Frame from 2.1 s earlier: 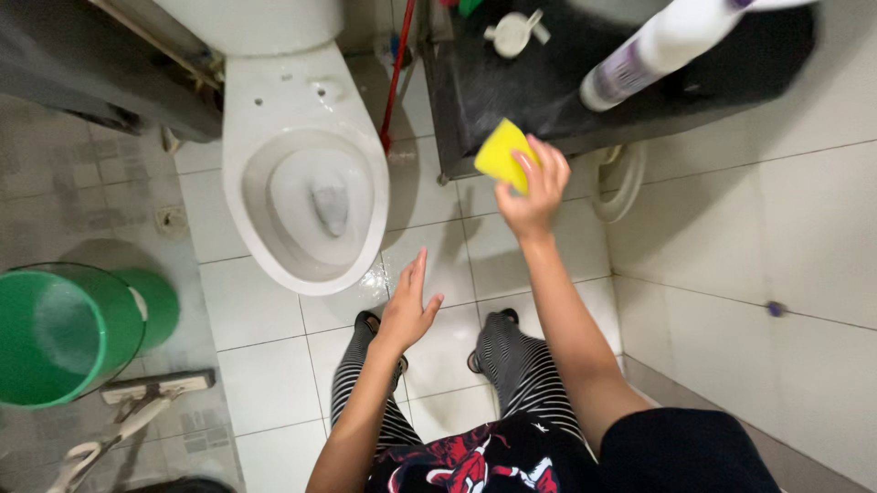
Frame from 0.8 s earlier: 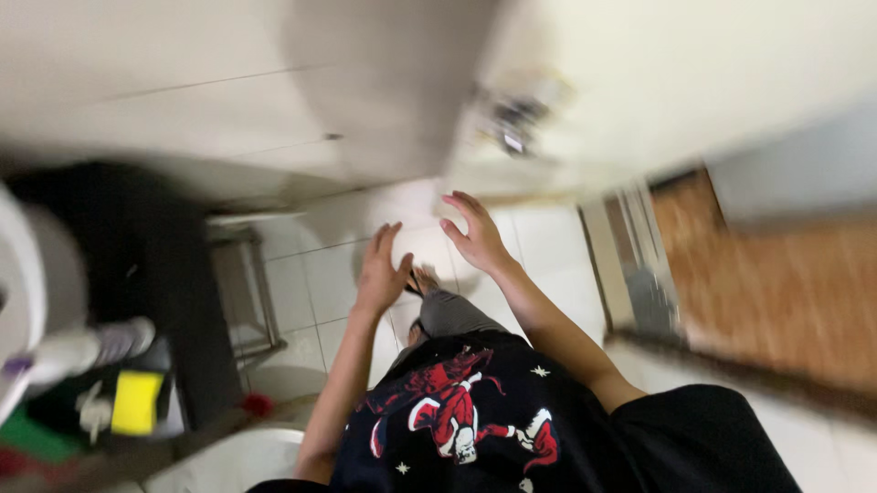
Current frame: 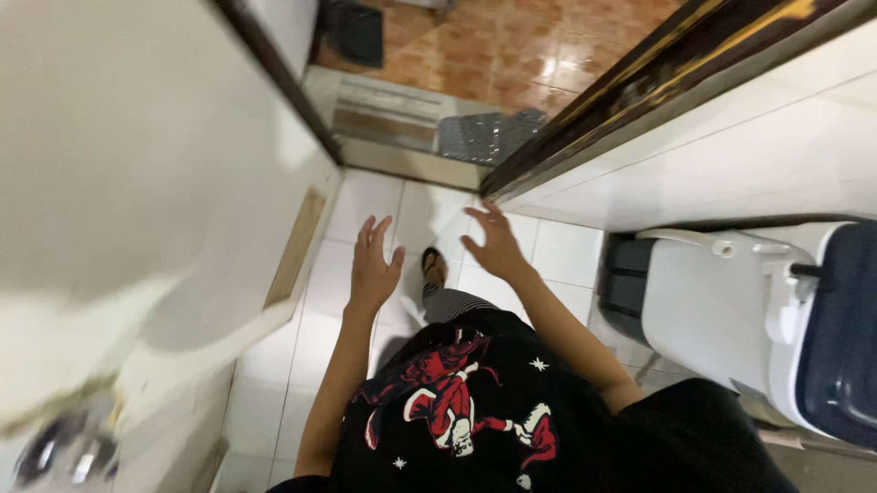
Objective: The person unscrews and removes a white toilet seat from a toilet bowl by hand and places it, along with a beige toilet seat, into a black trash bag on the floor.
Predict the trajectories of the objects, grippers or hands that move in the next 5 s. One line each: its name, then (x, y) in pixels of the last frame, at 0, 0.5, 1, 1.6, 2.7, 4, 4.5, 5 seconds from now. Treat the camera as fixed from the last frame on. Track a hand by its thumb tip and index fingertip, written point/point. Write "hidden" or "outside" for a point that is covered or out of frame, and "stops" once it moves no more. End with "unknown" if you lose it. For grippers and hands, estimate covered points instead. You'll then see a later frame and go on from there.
black trash bag: hidden (607, 129) (607, 129) (607, 129) (607, 129) (609, 145) (602, 151) (610, 140)
left hand: (402, 249)/(388, 217) (433, 127)/(427, 94) (440, 47)/(449, 14) outside (598, 3)/outside (590, 144)/(592, 146) (574, 146)/(575, 147) (588, 117)/(592, 114)
right hand: (464, 240)/(467, 211) (441, 129)/(444, 97) (450, 36)/(465, 8) outside (610, 27)/(620, 40) (614, 167)/(607, 178) (602, 150)/(602, 155) (606, 166)/(607, 171)

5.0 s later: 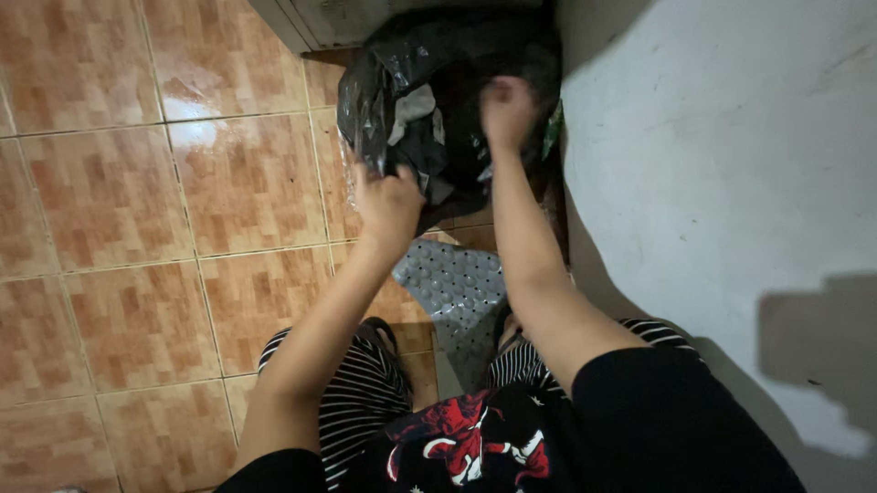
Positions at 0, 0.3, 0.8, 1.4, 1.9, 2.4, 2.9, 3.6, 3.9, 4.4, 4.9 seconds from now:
black trash bag: (449, 112) (450, 122) (447, 121) (444, 126) (438, 92) (432, 309) outside outside outside outside outside
green wrapper: (552, 131) (551, 132) (417, 139) (417, 139) (425, 248) (438, 414) outside outside outside outside outside
left hand: (412, 192)/(401, 185) (408, 171)/(398, 146) (387, 156)/(392, 138) (398, 149)/(389, 117) (346, 126)/(357, 100) (327, 327)/(346, 327) outside outside outside outside outside
right hand: (492, 92)/(499, 82) (543, 131)/(551, 134) (463, 119)/(468, 103) (562, 70)/(566, 60) (575, 63)/(579, 54) (679, 391)/(678, 362) outside outside outside outside outside

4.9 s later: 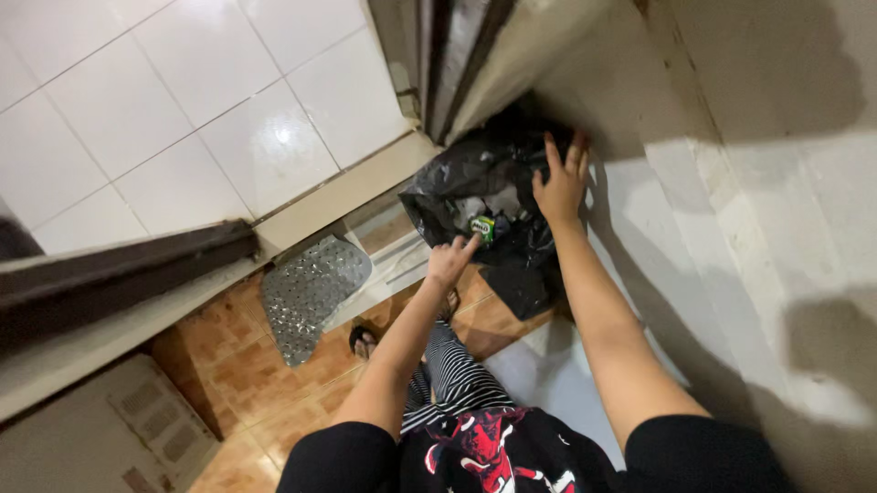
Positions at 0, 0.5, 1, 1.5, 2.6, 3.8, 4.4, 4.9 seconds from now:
left hand: (461, 253)/(478, 236) (327, 281)/(296, 253) (52, 235)/outside outside outside outside outside outside
right hand: (536, 173)/(549, 135) (482, 232)/(499, 202) (94, 223)/(85, 179) outside outside outside outside outside

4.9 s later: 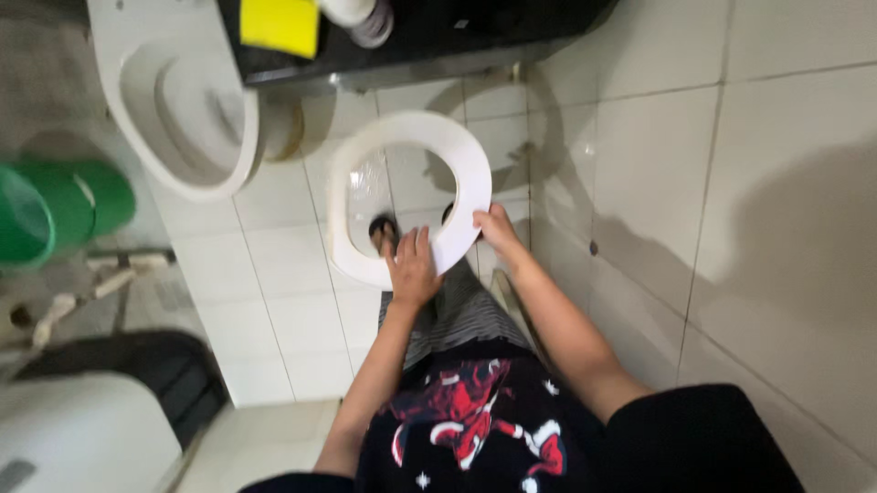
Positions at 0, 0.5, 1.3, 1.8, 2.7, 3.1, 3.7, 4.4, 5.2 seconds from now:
white toilet seat: (408, 200) (296, 241) (137, 153) (141, 57) (175, 78) stops
white plastic seat hinge fitting: outside outside outside outside outside outside outside outside (124, 175)
left hand: (438, 267)/(424, 223) (287, 270)/(287, 255) (152, 234)/(145, 221) (140, 122)/(135, 116) (182, 155)/(178, 160) (268, 164)/(248, 144) outside outside (143, 197)/(156, 183)
right hand: (474, 217)/(466, 213) (338, 312)/(319, 265) (269, 246)/(249, 206) (349, 223)/(355, 200) (345, 227)/(353, 212) (371, 202)/(383, 180) (499, 199)/(510, 181) (482, 200)/(487, 180) (128, 217)/(108, 166)

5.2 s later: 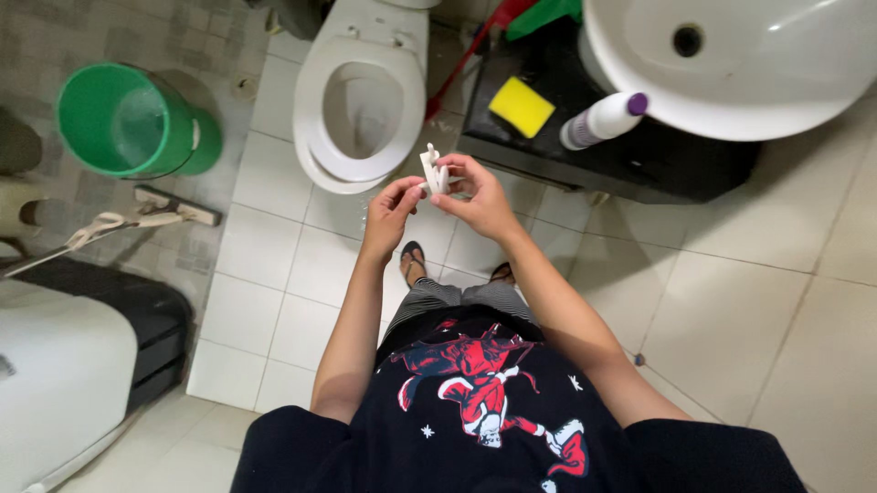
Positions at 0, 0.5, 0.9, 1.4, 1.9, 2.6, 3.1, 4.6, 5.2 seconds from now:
white plastic seat hinge fitting: (433, 171) (348, 180) (302, 188) (289, 163) (301, 71) outside outside (392, 19) (422, 38)
left hand: (417, 189)/(424, 182) (333, 201)/(333, 186) (284, 199)/(288, 189) (280, 176)/(290, 171) (294, 86)/(305, 87) (301, 24)/outside (254, 9)/outside (297, 97)/(305, 97) (328, 94)/(314, 69)
right hand: (434, 200)/(439, 163) (349, 206)/(363, 184) (312, 216)/(315, 188) (295, 191)/(292, 161) (312, 70)/(307, 66) outside outside (391, 25)/(405, 13) (416, 35)/(433, 33)

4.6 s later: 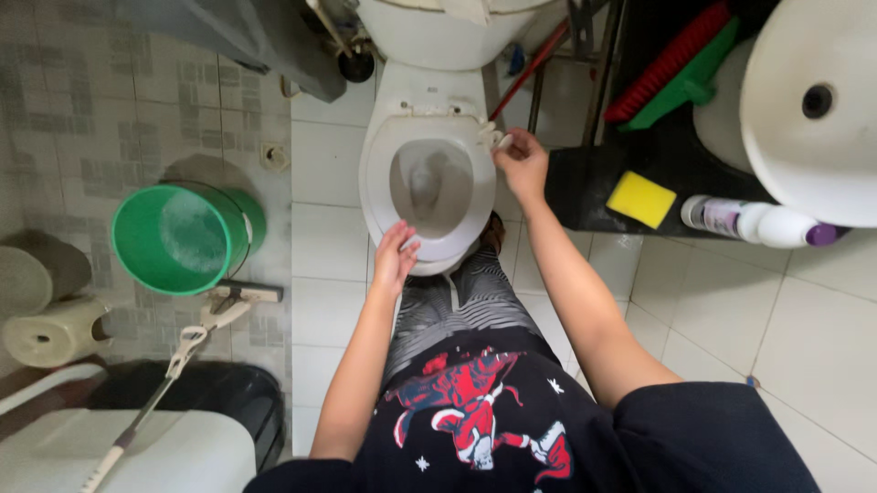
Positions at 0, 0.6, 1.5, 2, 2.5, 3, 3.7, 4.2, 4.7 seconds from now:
white toilet seat: (430, 188) (430, 187) (420, 186) (414, 190) (410, 190) (411, 181) (419, 183) stops
white plastic seat hinge fitting: (493, 138) (479, 102) (459, 110) (462, 108) (461, 109) (462, 107) (463, 104) (458, 111) (459, 102)
left hand: (403, 232)/(404, 223) (398, 187)/(379, 165) (386, 172)/(363, 137) (428, 146)/(431, 116) (420, 149)/(421, 120) (423, 142)/(424, 110) (431, 142)/(436, 112) stops
right hand: (497, 149)/(507, 130) (475, 103)/(490, 94) (458, 121)/(468, 102) (457, 118)/(463, 108) (458, 123)/(464, 104) (473, 115)/(472, 112) (467, 115)/(467, 100) (457, 121)/(456, 108) (464, 114)/(469, 93)

